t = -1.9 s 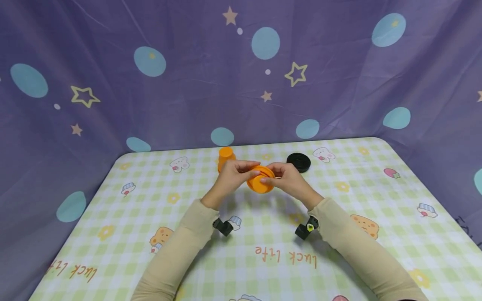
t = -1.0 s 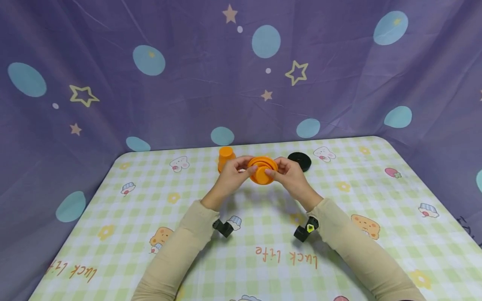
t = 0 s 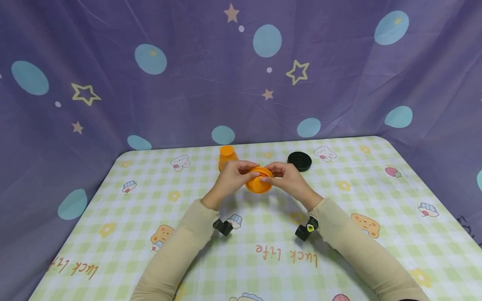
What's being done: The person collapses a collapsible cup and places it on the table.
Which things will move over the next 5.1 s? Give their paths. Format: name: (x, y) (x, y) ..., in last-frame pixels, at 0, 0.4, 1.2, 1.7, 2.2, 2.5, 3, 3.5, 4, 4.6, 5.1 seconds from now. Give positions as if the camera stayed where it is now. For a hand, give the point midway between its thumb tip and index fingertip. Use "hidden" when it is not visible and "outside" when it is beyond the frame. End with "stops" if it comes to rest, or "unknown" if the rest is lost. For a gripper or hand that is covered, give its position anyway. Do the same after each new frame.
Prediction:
orange collapsible cup: (259, 181) (260, 177) (262, 167) (261, 173) (260, 178) (259, 177) (261, 171) (261, 168) (260, 169) stops
left hand: (254, 170) (254, 166) (253, 159) (253, 164) (256, 169) (254, 170) (252, 164) (252, 160) (251, 159) (252, 162) (251, 167)
right hand: (255, 176) (254, 173) (261, 162) (259, 170) (256, 175) (255, 175) (260, 168) stops

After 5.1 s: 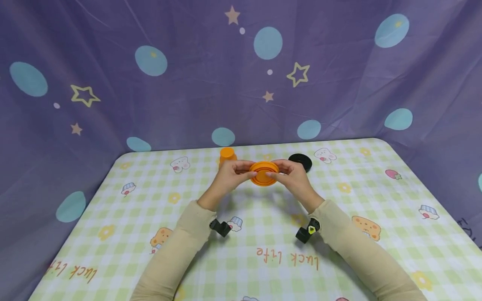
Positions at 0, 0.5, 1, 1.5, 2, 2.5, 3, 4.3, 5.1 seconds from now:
orange collapsible cup: (264, 174) (263, 173) (262, 173) (261, 171) (264, 166) (265, 166) (265, 168) (264, 165) (263, 160)
left hand: (252, 169) (252, 168) (252, 169) (251, 169) (249, 162) (252, 165) (253, 167) (235, 155) (218, 148)

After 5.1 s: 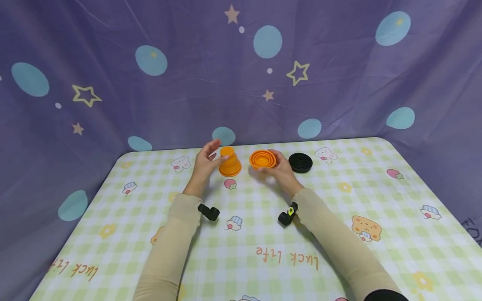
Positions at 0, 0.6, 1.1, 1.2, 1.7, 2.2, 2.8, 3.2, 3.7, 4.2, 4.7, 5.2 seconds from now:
orange collapsible cup: (230, 162) (230, 161) (231, 160) (231, 161) (233, 161) (239, 160) (250, 167) (252, 168) (256, 165) (251, 169) (248, 175) (250, 179)
left hand: (218, 147) (222, 151) (222, 152) (222, 152) (226, 151) (232, 151) (243, 161) (243, 162) (244, 161) (243, 160) (243, 163) (245, 168)

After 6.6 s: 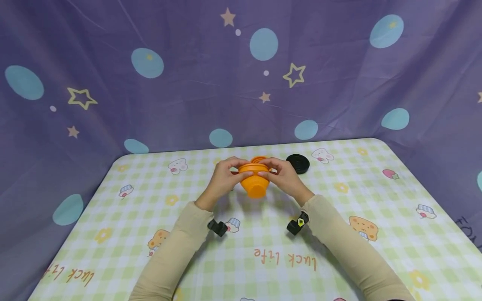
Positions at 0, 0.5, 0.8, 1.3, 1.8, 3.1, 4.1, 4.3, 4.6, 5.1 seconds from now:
orange collapsible cup: (255, 181) (254, 175) (258, 169) (258, 168) (254, 171) (259, 170) (254, 172) (254, 178) (255, 180) (258, 169)
right hand: (253, 169) (252, 164) (256, 159) (258, 157) (256, 162) (258, 163) (256, 165) (253, 168) (252, 171) (260, 162)

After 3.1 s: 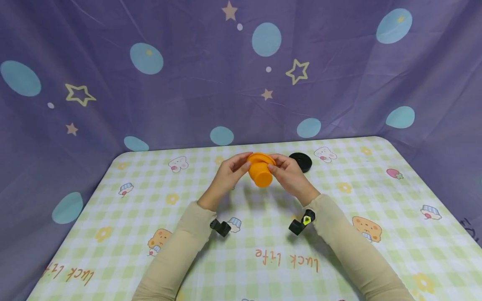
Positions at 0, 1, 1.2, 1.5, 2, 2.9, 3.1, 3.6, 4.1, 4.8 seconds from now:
orange collapsible cup: (261, 170) (255, 172) (256, 178) (257, 180) (260, 168) (257, 170) stops
right hand: (259, 162) (257, 165) (254, 168) (254, 171) (262, 161) (259, 161) stops

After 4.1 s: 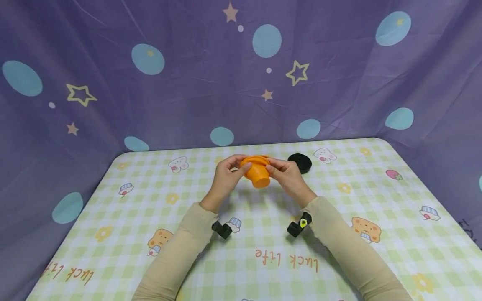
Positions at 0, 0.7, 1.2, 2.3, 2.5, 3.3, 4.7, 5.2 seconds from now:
left hand: (246, 161) (247, 164) (251, 169) (250, 171) (250, 171) (248, 165) (244, 162) (249, 168)
right hand: (258, 163) (258, 164) (257, 165) (253, 171) (253, 172) (253, 168) (257, 163) (250, 173)

